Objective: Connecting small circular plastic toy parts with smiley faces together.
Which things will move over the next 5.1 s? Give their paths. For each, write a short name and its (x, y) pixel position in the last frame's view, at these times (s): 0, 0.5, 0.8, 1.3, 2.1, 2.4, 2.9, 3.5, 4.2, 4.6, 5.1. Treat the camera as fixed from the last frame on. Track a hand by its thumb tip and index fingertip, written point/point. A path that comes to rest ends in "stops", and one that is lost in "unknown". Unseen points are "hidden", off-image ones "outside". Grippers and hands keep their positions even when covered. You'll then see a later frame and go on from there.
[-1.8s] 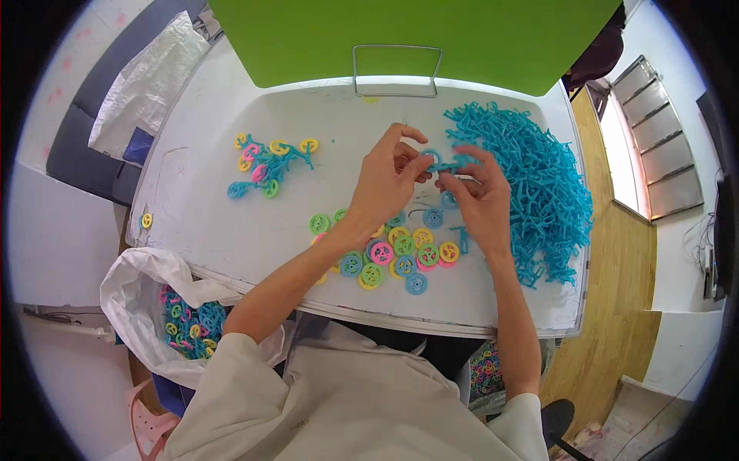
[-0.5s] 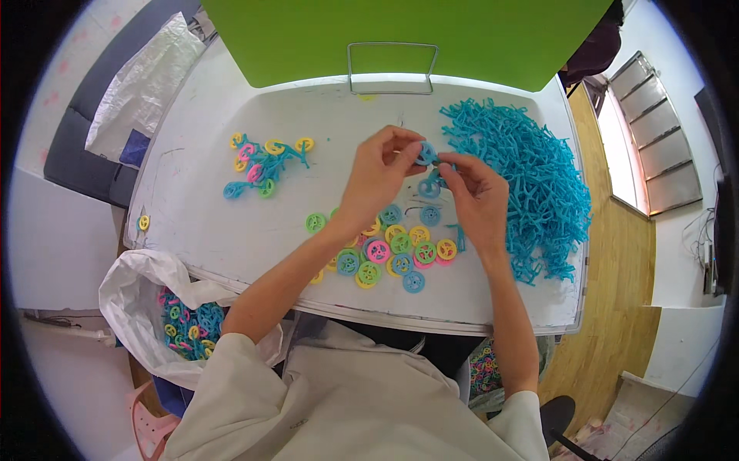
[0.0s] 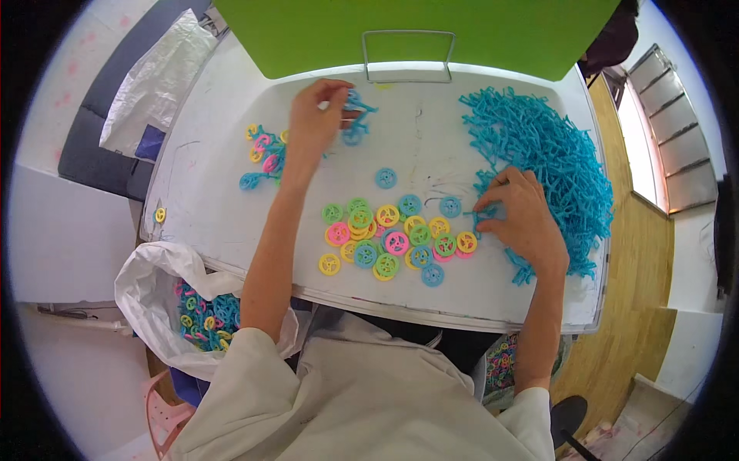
teal toy bicycle frame with a blue wheel: (359, 114) (358, 132) (357, 143) stops
blue smiley wheel: (349, 99) (358, 114) (364, 124) stops
teal toy bicycle frame: (485, 214) (478, 164) (466, 170) (461, 165) (462, 165) (461, 164) (460, 163) (457, 174) (467, 173) stops
blue smiley wheel: (386, 177) (386, 180) (390, 180) (437, 153) (445, 155) (446, 154) (442, 150) (485, 181) (494, 180) stops
blue smiley wheel: (450, 206) (450, 206) (450, 206) (450, 206) (450, 206) (450, 206) (450, 206) (450, 206) (439, 156) (444, 167) (444, 169)
left hand: (341, 92)/(348, 91) (378, 175)/(382, 163) (390, 177)/(393, 166) (441, 146)/(437, 150) (442, 148)/(448, 143) (443, 149)/(450, 143) (437, 138)/(442, 133) (443, 151)/(450, 146) (443, 149)/(438, 151) (447, 156)/(445, 162) (442, 165)/(440, 164)
right hand: (491, 230)/(487, 204) (476, 169)/(474, 158) (459, 169)/(456, 163) (456, 170)/(458, 152) (460, 166)/(461, 156) (459, 161)/(455, 158) (467, 159)/(463, 151) (462, 179)/(458, 149) (468, 182)/(468, 168) (473, 179)/(471, 166) (467, 185)/(468, 174)

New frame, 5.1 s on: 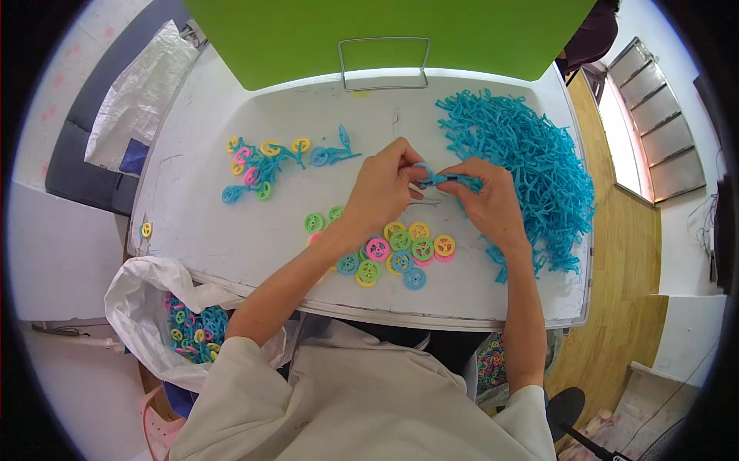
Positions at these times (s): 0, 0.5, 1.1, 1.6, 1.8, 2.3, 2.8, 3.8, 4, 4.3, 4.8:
teal toy bicycle frame: (448, 179) (452, 167) (451, 164) (451, 164) (456, 157) (340, 124) (339, 140) stops
blue smiley wheel: (472, 183) (471, 181) (471, 181) (471, 182) (429, 166) (344, 143) hidden hidden hidden hidden hidden
blue smiley wheel: (423, 174) (428, 159) (430, 157) (431, 160) (432, 155) (321, 115) (325, 134) stops
teal toy bicycle frame: hidden hidden hidden hidden hidden (465, 188) (463, 189) (460, 167) (455, 162) (453, 165) (450, 168)
blue smiley wheel: (390, 212) (390, 212) (390, 212) (390, 212) (390, 212) (390, 212) (397, 208) (428, 162) (423, 155) (427, 160) (427, 160)
left hand: (420, 170)/(419, 169) (421, 152)/(429, 147) (424, 152)/(434, 142) (422, 155)/(431, 149) (426, 153)/(435, 147) (326, 119)/(328, 103) (397, 210)/(398, 195) (431, 155)/(430, 159) (428, 150)/(428, 156) (432, 155)/(429, 162) (427, 156)/(424, 153)
right hand: (446, 189)/(447, 178) (439, 174)/(444, 150) (442, 167)/(445, 151) (442, 172)/(449, 151) (448, 170)/(453, 148) (473, 203)/(469, 174) (465, 202)/(458, 168) (445, 175)/(445, 157) (444, 170)/(445, 156) (441, 171)/(443, 159) (438, 170)/(437, 159)

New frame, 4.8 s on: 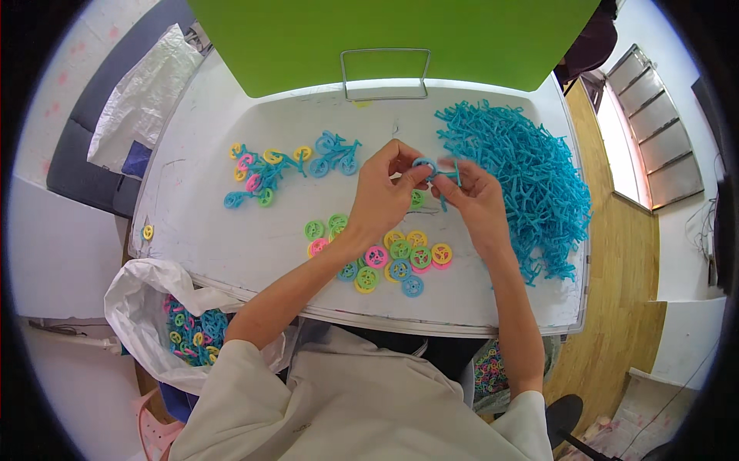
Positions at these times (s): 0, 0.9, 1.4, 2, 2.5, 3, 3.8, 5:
teal toy bicycle frame: (447, 177) (443, 178) (440, 185) (448, 163) (432, 179) (439, 178) (436, 182) (442, 172)
blue smiley wheel: (424, 169) (427, 169) (428, 168) (467, 161) hidden hidden hidden hidden
pink smiley wheel: (376, 257) (376, 257) (376, 257) (376, 257) (396, 241) (400, 251) stops
left hand: (424, 166)/(421, 163) (420, 168)/(428, 156) (419, 161)/(428, 159) (368, 212)/(369, 199) (389, 251)/(389, 236) (410, 172)/(411, 169) (407, 170)/(408, 173) (414, 165)/(420, 156)
right hand: (435, 179)/(435, 168) (442, 176)/(443, 164) (439, 201)/(429, 171) (452, 175)/(453, 163) (428, 187)/(432, 178) (430, 190)/(432, 176) (431, 189)/(432, 181) (435, 174)/(433, 161)

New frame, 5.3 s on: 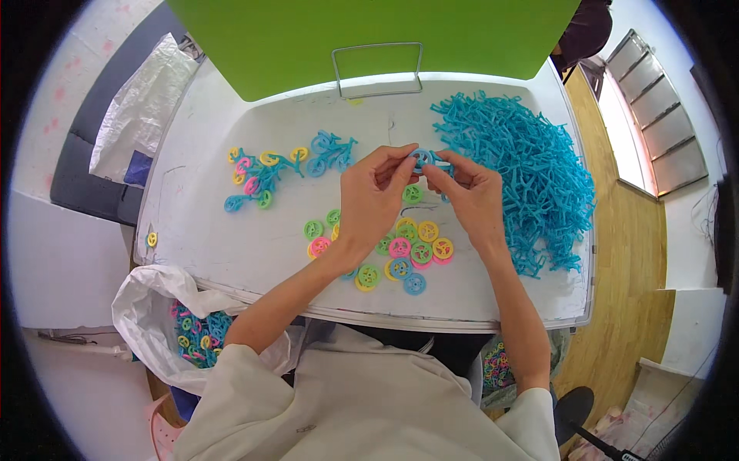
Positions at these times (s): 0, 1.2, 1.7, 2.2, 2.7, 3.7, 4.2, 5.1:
teal toy bicycle frame: (441, 166) (398, 142) (333, 131) (320, 133) stops
blue smiley wheel: hidden (407, 161) (337, 151) hidden hidden hidden hidden hidden
blue smiley wheel: (421, 160) (370, 141) (310, 124) (299, 128) stops
green smiley wheel: (412, 194) (412, 194) (412, 194) (414, 188) (414, 161) (414, 171) (418, 164) (415, 160)
teal toy bicycle frame: hidden hidden (480, 197) (468, 169) (441, 182) (438, 172) (440, 168) (444, 153)
left hand: (413, 162)/(417, 149) (373, 142)/(376, 131) (310, 124)/(311, 115) (418, 193)/(421, 181) (414, 158)/(415, 156) (407, 168)/(411, 162) (412, 161)/(419, 151) (418, 168)/(419, 155)
right hand: (429, 172)/(434, 155) (488, 161)/(494, 144) (477, 204)/(481, 189) (470, 156)/(472, 154) (439, 167)/(430, 172) (435, 178)/(432, 179) (430, 177)/(433, 156) (437, 170)/(451, 140)

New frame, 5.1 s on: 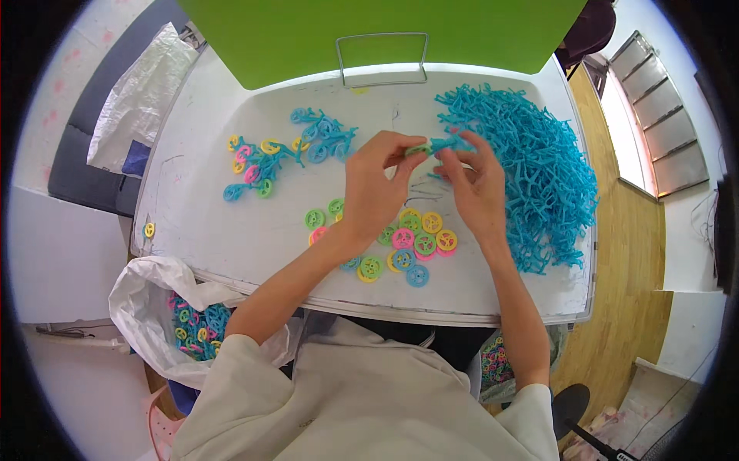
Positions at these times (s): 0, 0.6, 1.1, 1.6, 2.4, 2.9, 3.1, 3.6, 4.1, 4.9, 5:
green smiley wheel: (418, 150) (485, 188) hidden hidden (443, 197) (438, 198) (436, 197) (411, 164) hidden hidden hidden
teal toy bicycle frame: (447, 144) (490, 149) (453, 160) (437, 167) (441, 172) (440, 171) (439, 171) (408, 143) (340, 123) (333, 120) (333, 120)
green smiley wheel: (410, 224) (411, 189) (411, 158) (408, 164) (423, 160) (423, 162) (425, 160) (390, 133) (321, 119) (327, 113) (327, 113)
yellow smiley wheel: (410, 216) (410, 216) (410, 216) (410, 216) (410, 216) (410, 216) (410, 216) (410, 216) (410, 216) (415, 158) (411, 157)
left hand: (421, 158)/(422, 145) (416, 213)/(408, 199) (412, 152)/(413, 153) (409, 158)/(410, 160) (413, 158)/(425, 147) (416, 161)/(424, 146) (416, 159)/(423, 142) (380, 127)/(389, 120) (337, 113)/(339, 98) (423, 153)/(420, 155) (422, 153)/(419, 153)
right hand: (440, 161)/(454, 131) (479, 140)/(467, 127) (443, 163)/(444, 148) (427, 175)/(425, 164) (437, 166)/(435, 160) (435, 163)/(434, 158) (435, 162)/(435, 157) (449, 156)/(449, 137) (451, 180)/(444, 160) (438, 159)/(436, 152) (436, 159)/(436, 153)

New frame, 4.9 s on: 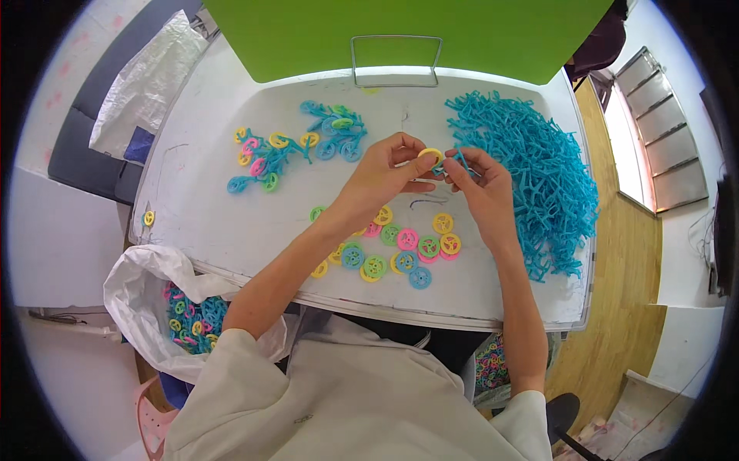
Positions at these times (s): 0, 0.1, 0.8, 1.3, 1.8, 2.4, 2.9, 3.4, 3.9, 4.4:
teal toy bicycle frame: (455, 165) (454, 164) (457, 165) (445, 173) (444, 167) (443, 178) (439, 177) (454, 149) (451, 174) (442, 183)
yellow smiley wheel: (431, 159) (427, 159) (428, 159) (421, 170) (427, 163) (424, 167) (424, 163) (447, 167) hidden hidden
yellow smiley wheel: (442, 224) (442, 224) (442, 224) (442, 224) (442, 224) (442, 224) (442, 224) (442, 224) (420, 157) (418, 173)
left hand: (434, 155)/(429, 157) (433, 155)/(429, 155) (428, 153)/(430, 154) (423, 167)/(422, 167) (423, 155)/(428, 152) (416, 160)/(428, 152) (418, 155)/(425, 149) (436, 190)/(438, 178) (421, 159)/(420, 156) (418, 171)/(416, 168)
right hand: (448, 162)/(446, 155) (446, 162)/(445, 156) (447, 162)/(449, 159) (434, 175)/(440, 174) (446, 167)/(446, 152) (440, 172)/(443, 168) (439, 171)/(442, 166) (455, 168)/(454, 143) (451, 180)/(456, 168) (442, 189)/(441, 177)

